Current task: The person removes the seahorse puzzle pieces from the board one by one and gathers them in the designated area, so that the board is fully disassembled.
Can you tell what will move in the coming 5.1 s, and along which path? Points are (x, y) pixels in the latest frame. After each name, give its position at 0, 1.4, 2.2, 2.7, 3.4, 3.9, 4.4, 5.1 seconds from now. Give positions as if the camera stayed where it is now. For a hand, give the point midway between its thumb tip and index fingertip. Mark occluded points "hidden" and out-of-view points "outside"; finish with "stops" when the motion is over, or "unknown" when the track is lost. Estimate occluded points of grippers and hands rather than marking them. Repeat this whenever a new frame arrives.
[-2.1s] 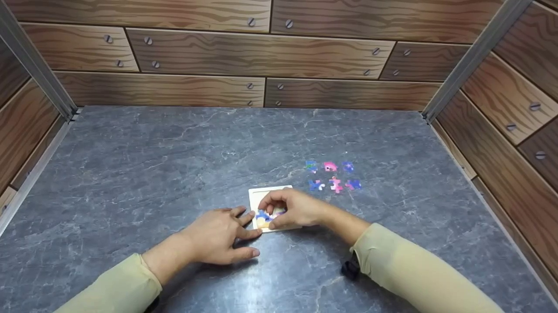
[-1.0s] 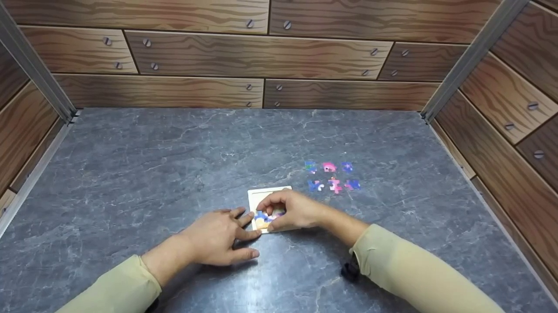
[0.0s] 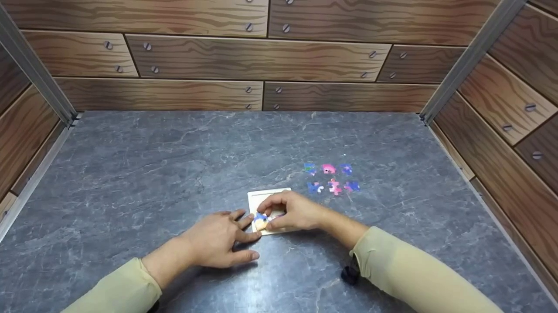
yellow and blue puzzle piece: (261, 222) (286, 203) (324, 204) (327, 207) (320, 210) stops
right hand: (272, 223) (296, 206) (334, 208) (337, 211) (330, 213) stops

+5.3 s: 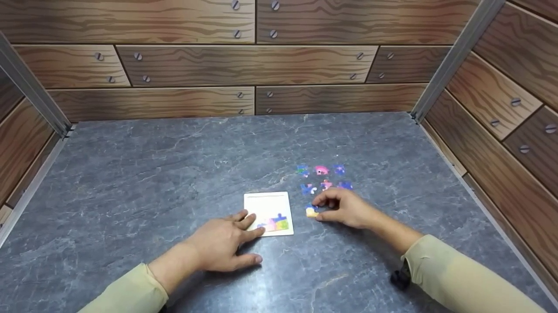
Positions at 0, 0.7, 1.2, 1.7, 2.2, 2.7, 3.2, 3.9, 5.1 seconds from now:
right hand: (322, 215) (304, 211) (287, 213) (284, 214) (277, 221) (278, 225) stops

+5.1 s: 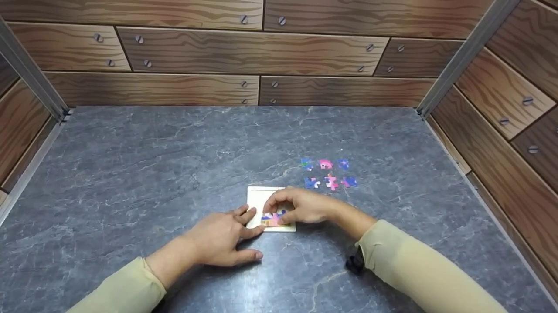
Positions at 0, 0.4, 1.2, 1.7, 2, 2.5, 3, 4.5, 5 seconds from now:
pink and orange puzzle piece: (272, 220) (272, 220) (271, 219) (270, 218) (269, 217) (269, 212) (277, 203) (338, 202) (340, 202)
right hand: (281, 221) (280, 220) (279, 217) (278, 215) (278, 214) (277, 208) (286, 200) (343, 199) (344, 199)

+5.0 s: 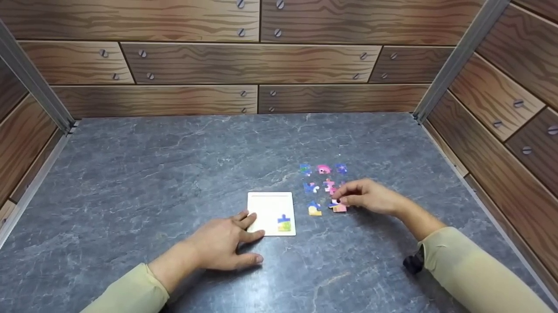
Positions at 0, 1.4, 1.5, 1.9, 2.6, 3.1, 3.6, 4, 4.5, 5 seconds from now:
right hand: (343, 203) (341, 206) (342, 206) (341, 206) (341, 206) (341, 205) (323, 205) (300, 214) (292, 222) (291, 224)

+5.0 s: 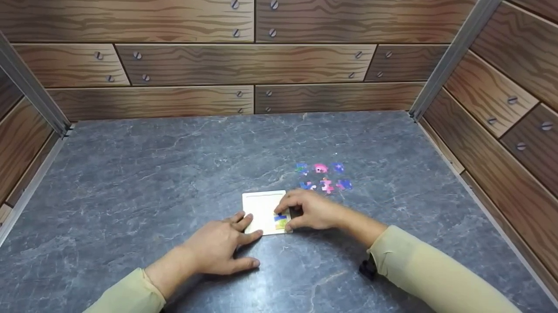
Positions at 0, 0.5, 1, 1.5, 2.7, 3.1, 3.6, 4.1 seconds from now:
green and blue puzzle piece: (281, 222) (281, 221) (281, 222) (280, 222) (280, 221) (281, 222) (305, 211) (336, 203)
right hand: (288, 224) (288, 225) (288, 226) (289, 225) (290, 225) (291, 226) (313, 213) (341, 205)

